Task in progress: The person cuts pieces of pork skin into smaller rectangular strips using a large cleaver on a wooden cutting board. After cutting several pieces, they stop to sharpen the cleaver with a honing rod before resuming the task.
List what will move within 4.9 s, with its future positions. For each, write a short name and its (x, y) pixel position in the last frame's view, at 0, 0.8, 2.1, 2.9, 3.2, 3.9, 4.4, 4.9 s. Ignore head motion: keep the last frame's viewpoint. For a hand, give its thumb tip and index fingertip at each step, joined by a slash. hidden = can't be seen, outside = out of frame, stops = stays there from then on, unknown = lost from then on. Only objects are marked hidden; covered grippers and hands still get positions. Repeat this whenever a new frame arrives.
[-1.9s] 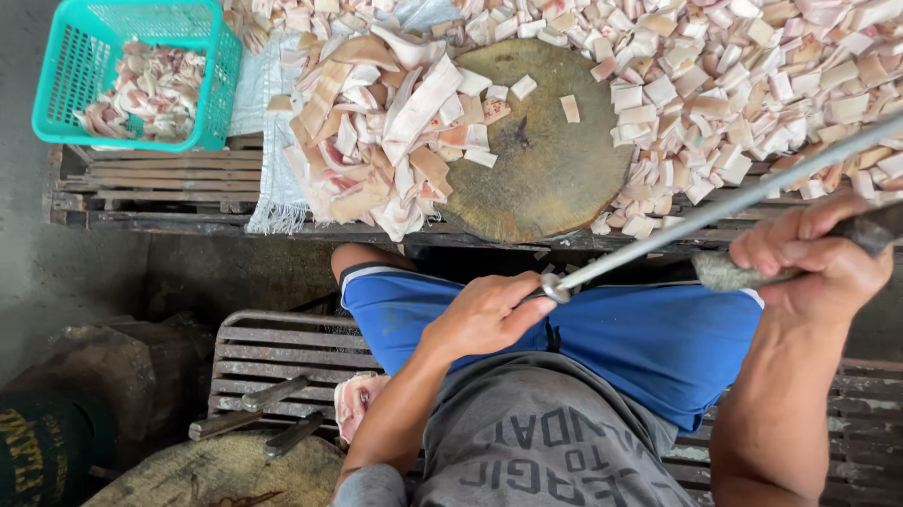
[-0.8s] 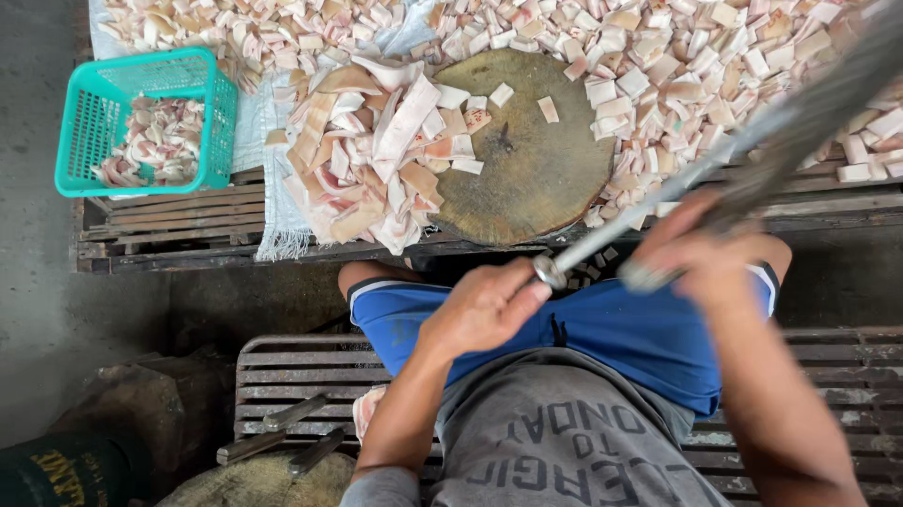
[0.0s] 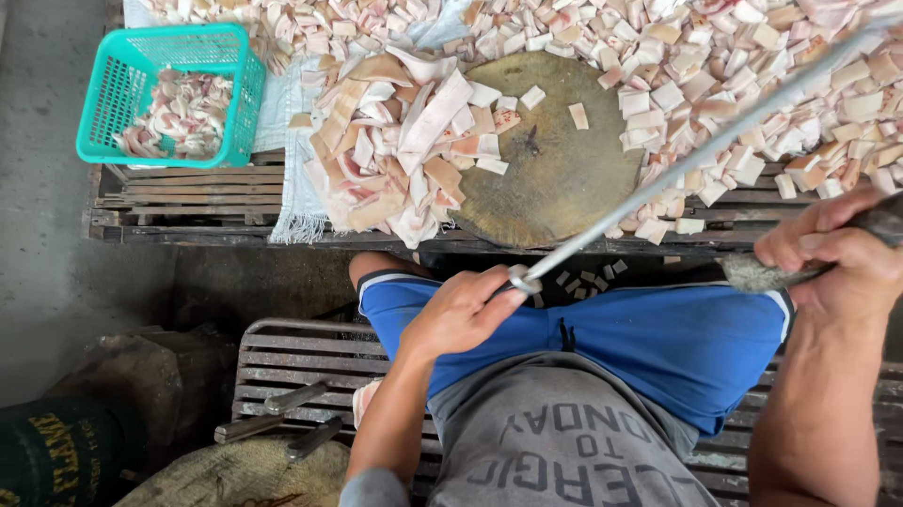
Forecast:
large cleaver: (878, 225) (822, 118) (818, 190) (801, 140) (598, 176) (659, 68) (518, 108) (517, 121)
honing rod with red and black handle: (670, 176) (521, 191) (663, 211) (426, 147) (481, 102) (394, 77) (320, 102) (287, 122)
left hand: (519, 298)/(523, 288) (458, 291)/(462, 298) (537, 280)/(532, 275) (400, 237)/(404, 249) (460, 192)/(465, 205) (393, 159)/(398, 170) (334, 175)/(335, 186) (326, 194)/(304, 200)
right hand: (804, 246)/(815, 240) (765, 236)/(777, 225) (723, 235)/(735, 227) (747, 254)/(751, 259) (655, 280)/(653, 270) (649, 187)/(637, 181) (544, 202)/(538, 192) (535, 197)/(529, 193)

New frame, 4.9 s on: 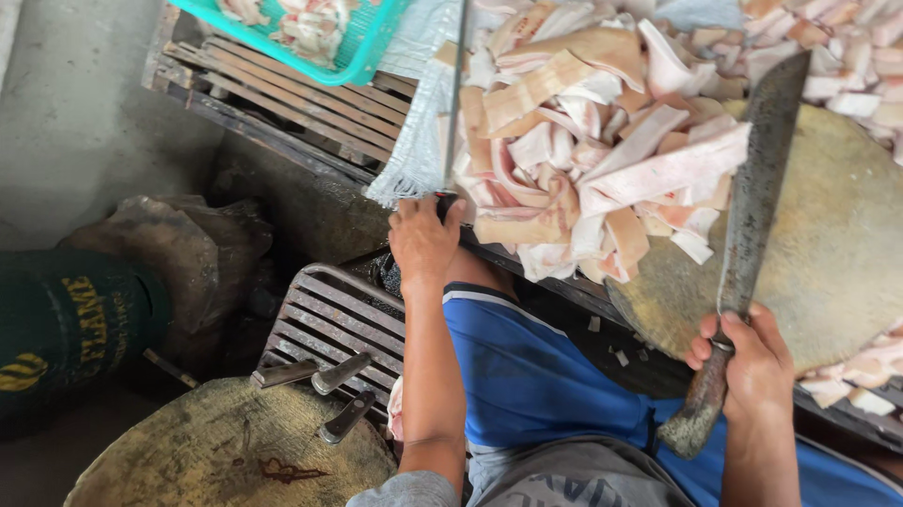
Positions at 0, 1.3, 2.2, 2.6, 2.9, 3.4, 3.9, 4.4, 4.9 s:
large cleaver: (755, 211) outside outside (860, 350) outside outside outside (884, 344) (820, 335)
honing rod with red and black handle: (454, 106) (464, 175) stops
long pale pork skin strip: (666, 170) (802, 351) (763, 343) (766, 340) (772, 335) (770, 340) (772, 345) (761, 347) (760, 345)
left hand: (461, 203)/(428, 197) (752, 370)/(755, 328) (721, 345)/(722, 322) (725, 340)/(730, 319) (735, 337)/(739, 318) (750, 343)/(751, 320) (758, 348)/(755, 329) (756, 344)/(744, 332) (737, 353)/(727, 336)
right hand: (732, 316)/(723, 307) (865, 496)/outside outside (865, 485)/outside outside outside outside outside (832, 494)/(865, 453)

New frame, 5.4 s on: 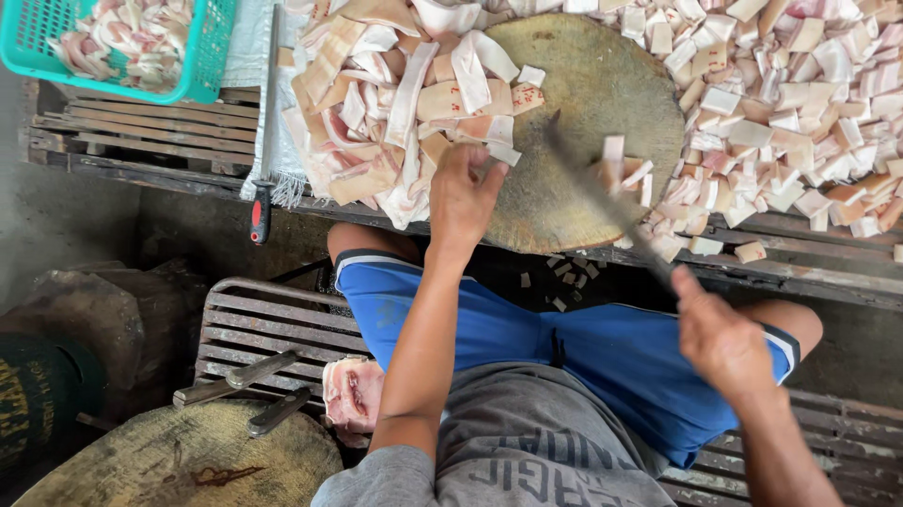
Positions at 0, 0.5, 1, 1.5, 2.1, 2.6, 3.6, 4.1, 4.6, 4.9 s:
large cleaver: (610, 201) (743, 112) (726, 164) (699, 166) (756, 183) (731, 179) (668, 165) (625, 175) (595, 199) (568, 241)
narrow white pork skin strip: (470, 73) (482, 35) (577, 184) (577, 227) (575, 223) (575, 223) (568, 220) (563, 222) (562, 222) hidden
left hand: (501, 164)/(481, 151) (495, 75)/(465, 34) (569, 210)/(572, 164) (534, 256)/(541, 222) (542, 246)/(548, 215) (551, 246)/(554, 216) (558, 236)/(547, 212) (564, 237)/(549, 213) (516, 208)/(502, 180) (453, 133)/(446, 81)
right hand: (690, 304)/(684, 268) (762, 234)/(777, 193) (728, 292)/(751, 246) (708, 324)/(743, 290) (709, 328)/(749, 296) (707, 321)/(741, 285) (691, 323)/(713, 285) (671, 330)/(689, 289) (650, 330)/(658, 287) (644, 345)/(647, 304)

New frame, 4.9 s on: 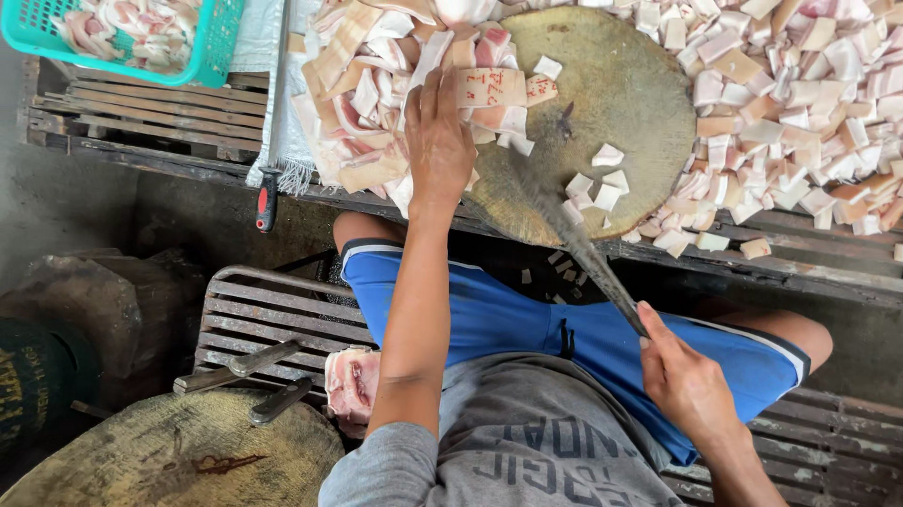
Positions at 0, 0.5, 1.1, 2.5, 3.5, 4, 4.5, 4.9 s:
large cleaver: (571, 237) (648, 150) (740, 164) (662, 163) (792, 182) (692, 163) (637, 169) (571, 207)
pork skin strip with red stamp: (483, 87) (481, 106) (594, 174) (583, 215) (577, 211) (577, 211) (572, 217) (563, 224)
left hand: (459, 127)/(453, 74) (465, 129)/(455, 92) (569, 169)/(564, 153) (561, 238)/(551, 212) (563, 214)/(556, 208) (565, 216)/(559, 207) (564, 216)/(553, 205) (543, 219)/(527, 204)
right hand: (646, 339)/(650, 299) (702, 263)/(703, 220) (719, 303)/(754, 254) (676, 317)/(695, 278) (721, 314)/(771, 282) (706, 316)/(738, 277) (678, 317)/(695, 272) (633, 323)/(633, 276)

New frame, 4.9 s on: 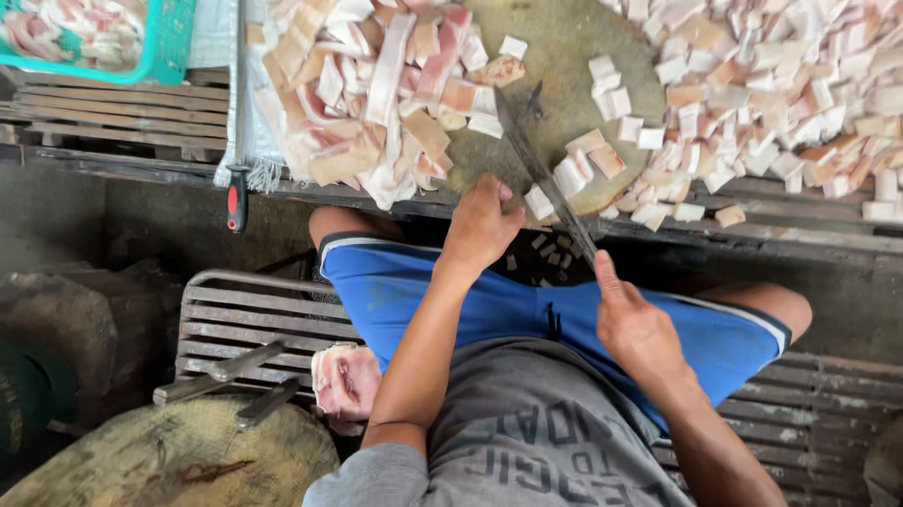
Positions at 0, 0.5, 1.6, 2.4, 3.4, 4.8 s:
large cleaver: (546, 183) (549, 200) (703, 120) (594, 164) (638, 137) (585, 167)
pink meaty pork skin strip: (443, 54) (443, 54) (580, 144) (563, 197) stops
left hand: (519, 197)/(502, 183) (454, 127)/(453, 95) (547, 175)/(545, 140) (540, 226)/(532, 206) (554, 215)/(544, 201) (551, 220)/(543, 193)
right hand: (610, 294)/(609, 248) (621, 304)/(620, 261) (699, 254)/(724, 208) (644, 289)/(646, 243) (658, 286)/(682, 250) (635, 292)/(645, 247)

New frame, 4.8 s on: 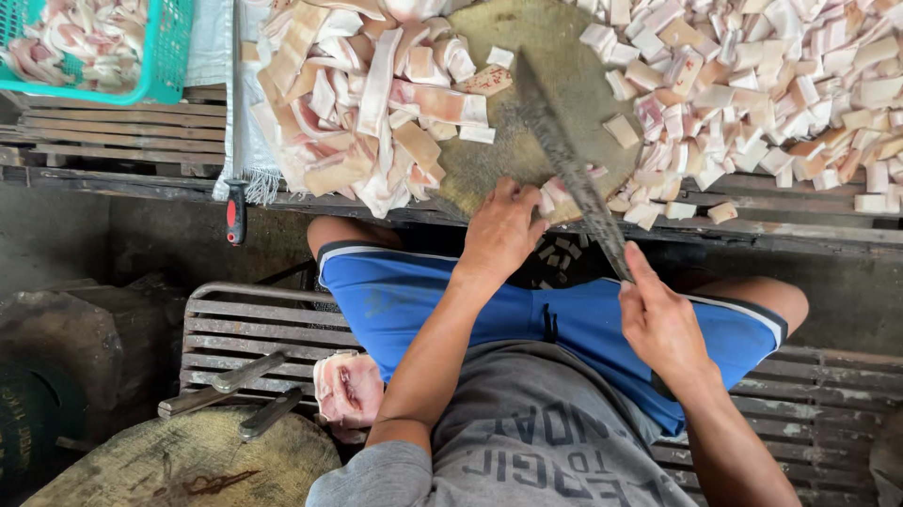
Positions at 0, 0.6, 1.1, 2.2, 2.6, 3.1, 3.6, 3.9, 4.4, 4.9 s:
large cleaver: (571, 169) (609, 140) (625, 120) (589, 163) (809, 149) (696, 134) (589, 175) (827, 168) (727, 148) (616, 145)
tan and pink pork skin strip: (440, 103) (442, 105) (502, 117) (552, 185) (557, 183) (563, 186) (555, 200) (567, 189) (558, 192) (545, 202)
left hand: (540, 223)/(532, 196) (426, 117)/(423, 76) (491, 132)/(486, 114) (527, 215)/(533, 177) (526, 219)/(534, 172) (540, 215)/(537, 182) (534, 225)/(529, 195) (539, 220)/(532, 190) (548, 218)/(541, 186) (525, 230)/(516, 204)
right hand: (626, 291)/(633, 246) (660, 252)/(660, 213) (670, 235)/(675, 196) (655, 278)/(660, 238) (721, 286)/(775, 262) (702, 276)/(735, 232) (650, 292)/(653, 250) (729, 303)/(786, 276) (711, 291)/(747, 254) (664, 283)/(678, 239)

